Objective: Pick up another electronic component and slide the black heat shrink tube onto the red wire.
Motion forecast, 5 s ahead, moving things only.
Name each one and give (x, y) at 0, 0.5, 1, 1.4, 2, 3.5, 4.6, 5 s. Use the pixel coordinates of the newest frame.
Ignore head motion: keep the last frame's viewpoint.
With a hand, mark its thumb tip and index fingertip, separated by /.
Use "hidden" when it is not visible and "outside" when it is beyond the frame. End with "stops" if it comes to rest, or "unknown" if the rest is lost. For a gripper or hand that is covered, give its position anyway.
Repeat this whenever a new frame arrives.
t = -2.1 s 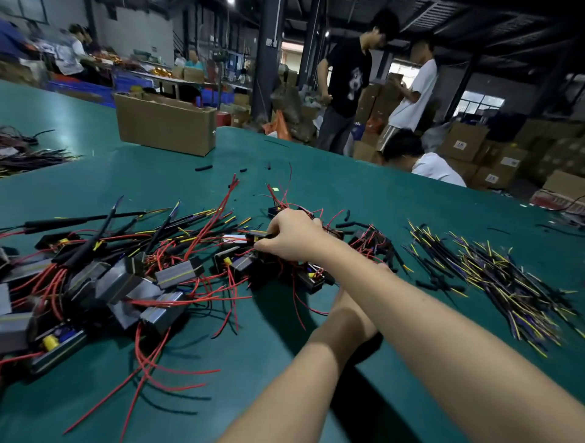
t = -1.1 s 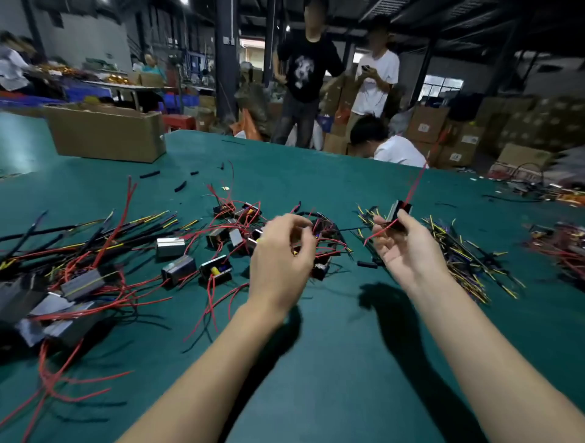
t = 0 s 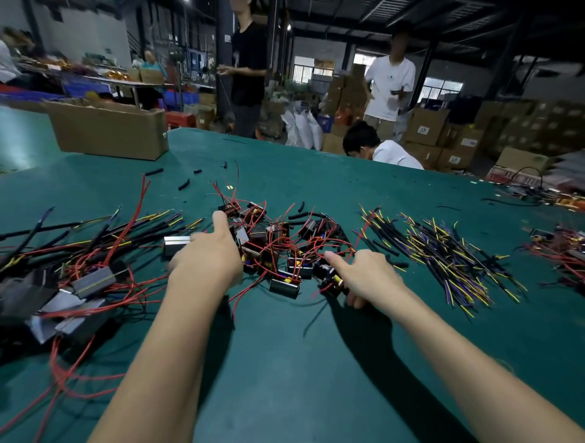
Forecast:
metal-cased electronic module with red wires: (335, 279) (333, 284) (333, 284) hidden hidden hidden (394, 312) (374, 307)
metal-cased electronic module with red and black wires: hidden (279, 180) (327, 188) (381, 180) (367, 163) (353, 244) (379, 288) (372, 288)
left hand: (220, 263)/(214, 229) (267, 175)/(272, 172) (275, 185)/(278, 182) (311, 230)/(312, 223) (317, 239)/(314, 234) (263, 224)/(266, 198) (370, 261)/(376, 269) (366, 262)/(370, 272)
right hand: (325, 251)/(350, 282) (300, 210)/(298, 214) (322, 207)/(318, 214) (362, 179)/(361, 181) (352, 175)/(352, 170) (382, 165)/(384, 159) (384, 259)/(385, 267) (377, 271)/(376, 271)

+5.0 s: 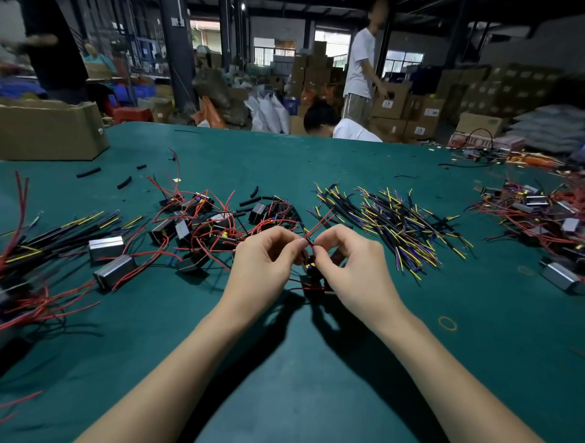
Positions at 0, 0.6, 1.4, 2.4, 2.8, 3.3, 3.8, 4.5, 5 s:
metal-cased electronic module with red wires: (315, 284) (315, 284) (334, 298) (319, 289) (315, 290) (313, 290) (310, 290) (317, 288) (332, 293)
metal-cased electronic module with red and black wires: (311, 266) (302, 270) (323, 273) (295, 278) (292, 281) (300, 281) (294, 277) (298, 271) (311, 262)
left hand: (302, 240)/(306, 250) (300, 238)/(306, 248) (298, 235)/(302, 245) (299, 235)/(304, 248) (302, 242)/(307, 241) (291, 241)/(294, 245) (282, 239)/(283, 243) (285, 230)/(284, 234) (296, 232)/(295, 237)
right hand: (315, 247)/(312, 248) (303, 253)/(298, 247) (331, 235)/(330, 239) (302, 261)/(298, 239) (297, 262)/(289, 248) (311, 260)/(310, 256) (314, 270)/(316, 269) (308, 246)/(300, 246) (335, 224)/(328, 230)

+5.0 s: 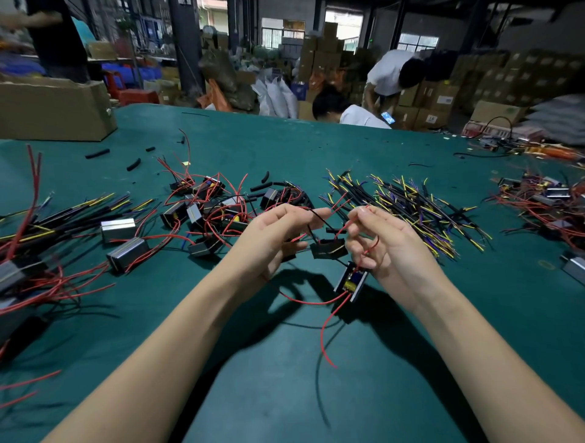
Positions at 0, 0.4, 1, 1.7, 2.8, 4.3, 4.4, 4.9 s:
metal-cased electronic module with red wires: (351, 281) (346, 280) (353, 293) (339, 295) (325, 278) (305, 269) (308, 270) (308, 280)
metal-cased electronic module with red and black wires: (329, 248) (336, 255) (335, 275) (330, 267) (347, 239) (352, 220) (347, 215) (333, 222)
left hand: (314, 217)/(314, 223) (330, 253)/(328, 241) (313, 255)/(328, 258) (326, 269)/(322, 250) (300, 236)/(310, 238) (314, 211)/(310, 221) (317, 216)/(315, 217) (315, 220)/(315, 217)
right hand: (355, 210)/(348, 216) (358, 212)/(354, 221) (339, 228)/(339, 233) (333, 228)/(332, 233) (354, 218)/(342, 227) (369, 204)/(363, 209) (364, 209)/(359, 212) (333, 233)/(315, 242)

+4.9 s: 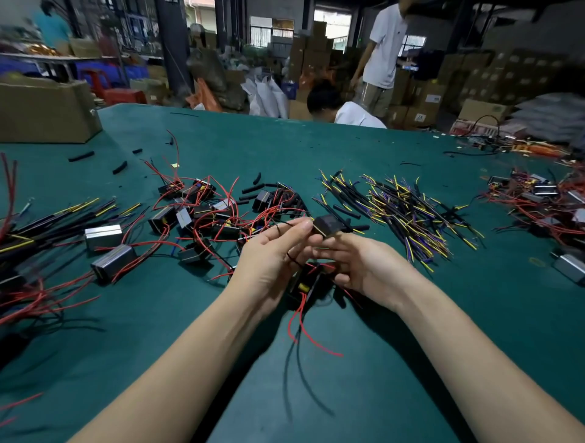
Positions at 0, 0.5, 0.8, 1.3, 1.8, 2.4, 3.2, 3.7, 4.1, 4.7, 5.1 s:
metal-cased electronic module with red wires: (304, 285) (298, 282) (296, 262) (289, 307) (329, 311) (327, 304) (313, 284) stops
metal-cased electronic module with red and black wires: (328, 226) (319, 204) (315, 215) (319, 250) (323, 281) (257, 275) (241, 270) stops
short black heat shrink tube: hidden hidden hidden hidden hidden hidden (329, 233) (326, 234) (338, 208) (328, 212) (319, 214)
left hand: (310, 224)/(310, 221) (294, 212)/(306, 200) (303, 204)/(314, 194) (321, 209)/(304, 239) (318, 243)/(342, 262) (320, 235)/(335, 228) (294, 219)/(302, 219) (303, 222)/(313, 223) (309, 226)/(318, 221) (312, 225)/(319, 230) (311, 226)/(317, 231)
right hand: (329, 236)/(310, 246) (341, 236)/(331, 231) (340, 227)/(342, 236) (327, 231)/(331, 237) (336, 245)/(338, 252) (380, 207)/(373, 220) (349, 218)/(353, 209) (329, 236)/(329, 235) (340, 211)/(334, 211) (334, 212)/(329, 213) (329, 214)/(325, 217)

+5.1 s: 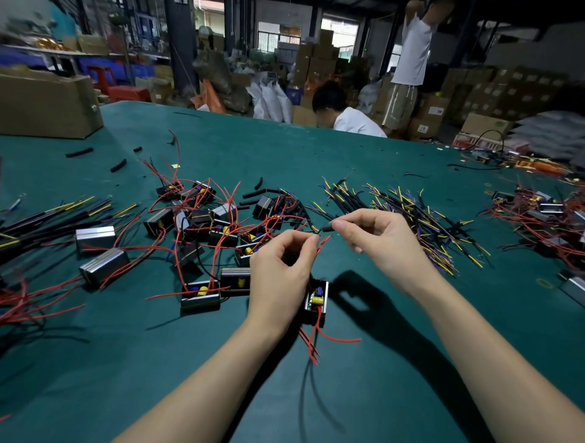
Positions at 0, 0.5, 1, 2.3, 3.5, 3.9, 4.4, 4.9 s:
metal-cased electronic module with red wires: (315, 299) (317, 300) (317, 300) (321, 304) (325, 307) (320, 304) (316, 299) (311, 291)
short black heat shrink tube: (327, 228) (335, 237) (339, 237) (342, 242) (336, 246) (326, 247) hidden hidden
left hand: (315, 237)/(321, 243) (320, 243)/(326, 244) (321, 243)/(330, 249) (322, 243)/(330, 244) (327, 255)/(323, 255) (320, 243)/(326, 249) (310, 241)/(314, 251) (301, 235)/(302, 248)
right hand: (334, 225)/(330, 228) (335, 226)/(333, 233) (333, 222)/(332, 233) (338, 234)/(340, 240) (342, 233)/(341, 236) (324, 238)/(327, 242) (341, 197)/(334, 202) (296, 209)/(291, 208)

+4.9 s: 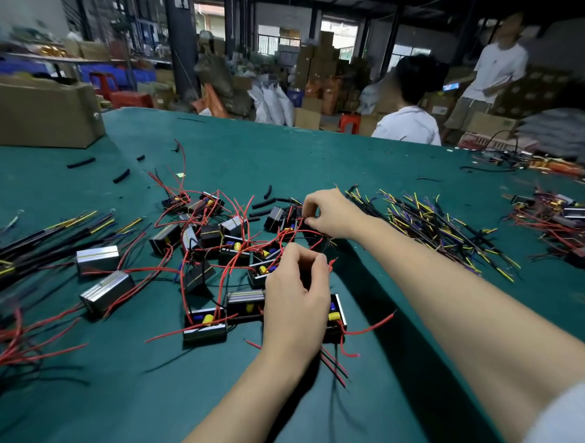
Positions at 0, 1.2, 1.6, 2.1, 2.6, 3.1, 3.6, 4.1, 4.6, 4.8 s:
metal-cased electronic module with red wires: (334, 317) (336, 319) (336, 323) (335, 319) (336, 322) (338, 325) (344, 327) (342, 329) stops
short black heat shrink tube: hidden hidden (369, 252) (358, 256) (358, 254) (354, 262) (340, 270) hidden hidden hidden
left hand: (321, 254)/(323, 268) (331, 259)/(333, 262) (333, 272)/(339, 265) (331, 264)/(333, 255) (333, 271)/(339, 264) (340, 274)/(347, 268) (338, 266)/(343, 265) (349, 270)/(348, 270) (346, 265)/(357, 274) (342, 264)/(348, 276)
right hand: (308, 220)/(304, 219) (359, 231)/(353, 218) (376, 247)/(382, 243) (362, 256)/(363, 253) (362, 254)/(365, 252) (360, 257)/(358, 248) (347, 276)/(339, 269) (348, 265)/(345, 267) (350, 267)/(348, 270) (397, 237)/(391, 239)

